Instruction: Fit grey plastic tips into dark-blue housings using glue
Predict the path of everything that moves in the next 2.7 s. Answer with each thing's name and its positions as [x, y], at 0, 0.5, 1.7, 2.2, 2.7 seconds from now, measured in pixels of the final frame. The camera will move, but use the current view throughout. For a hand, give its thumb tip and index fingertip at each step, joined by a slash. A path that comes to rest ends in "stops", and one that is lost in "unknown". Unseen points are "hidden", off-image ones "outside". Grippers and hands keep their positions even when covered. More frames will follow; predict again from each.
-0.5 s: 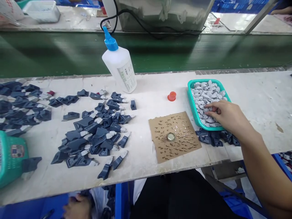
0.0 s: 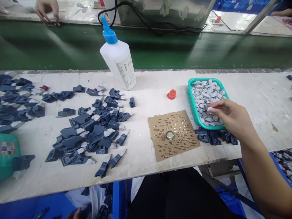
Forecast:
dark-blue plastic housing: hidden [123, 181] [161, 153] [158, 154] [155, 154]
grey plastic tip: [210, 109] [206, 126] hidden hidden hidden
right hand: [209, 109]/[210, 109] [206, 126]/[203, 125] unknown

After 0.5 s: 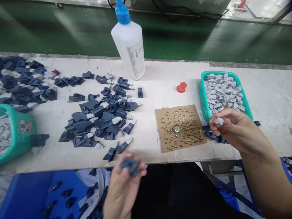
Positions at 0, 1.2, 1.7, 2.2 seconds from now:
dark-blue plastic housing: [130, 165] [169, 143] [166, 144] [163, 144]
left hand: [129, 164]/[129, 154] [165, 140]/[166, 137] [164, 141]/[165, 138] [163, 143]/[160, 139]

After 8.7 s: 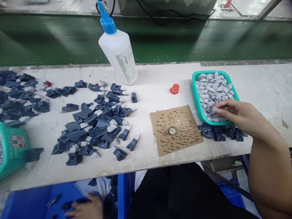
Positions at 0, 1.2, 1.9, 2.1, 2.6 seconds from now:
dark-blue plastic housing: hidden [135, 176] [152, 159] [153, 162] [162, 162]
grey plastic tip: hidden [187, 131] [182, 146] [179, 151] [170, 158]
left hand: [109, 183]/[92, 179] [142, 183]/[137, 168] [160, 165]/[152, 157] [161, 163]/[152, 164] [163, 162]/[162, 170]
right hand: [215, 110]/[213, 109] [187, 134]/[187, 128] unknown

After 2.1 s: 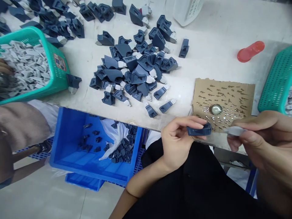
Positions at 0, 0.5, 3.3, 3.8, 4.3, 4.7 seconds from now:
dark-blue plastic housing: [200, 130] [209, 133] hidden hidden hidden hidden
grey plastic tip: [235, 131] [218, 133] hidden hidden hidden hidden
dark-blue plastic housing: hidden hidden hidden [132, 153] [218, 137] [210, 128]
grey plastic tip: hidden hidden hidden outside [280, 129] [254, 124]
left hand: [210, 134]/[202, 130] [207, 134]/[213, 141] unknown
right hand: [234, 135]/[238, 132] [215, 135]/[222, 140] unknown

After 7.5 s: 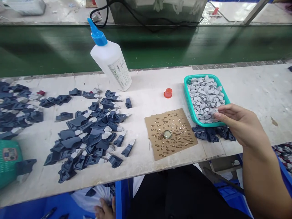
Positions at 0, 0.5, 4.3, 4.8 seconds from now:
grey plastic tip: [216, 114] [219, 123] hidden [175, 162]
right hand: [214, 115]/[215, 112] [220, 123]/[216, 120] unknown

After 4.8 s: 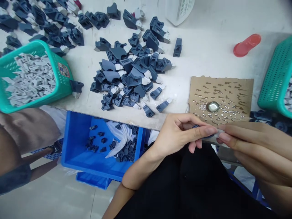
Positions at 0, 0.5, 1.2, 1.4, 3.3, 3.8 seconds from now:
dark-blue plastic housing: [203, 130] [116, 101] hidden hidden hidden hidden
grey plastic tip: [219, 134] [123, 100] hidden hidden hidden hidden
pile of dark-blue housings with grey tips: [131, 73] [131, 73] [130, 71] [125, 72] [117, 52] [117, 52]
left hand: [225, 135]/[214, 133] [123, 99]/[110, 96] [136, 112]/[117, 98] [154, 117]/[116, 91] unknown
right hand: [234, 155]/[222, 138] outside [231, 118]/[276, 75] [157, 110]/[183, 76] outside/[291, 92] outside

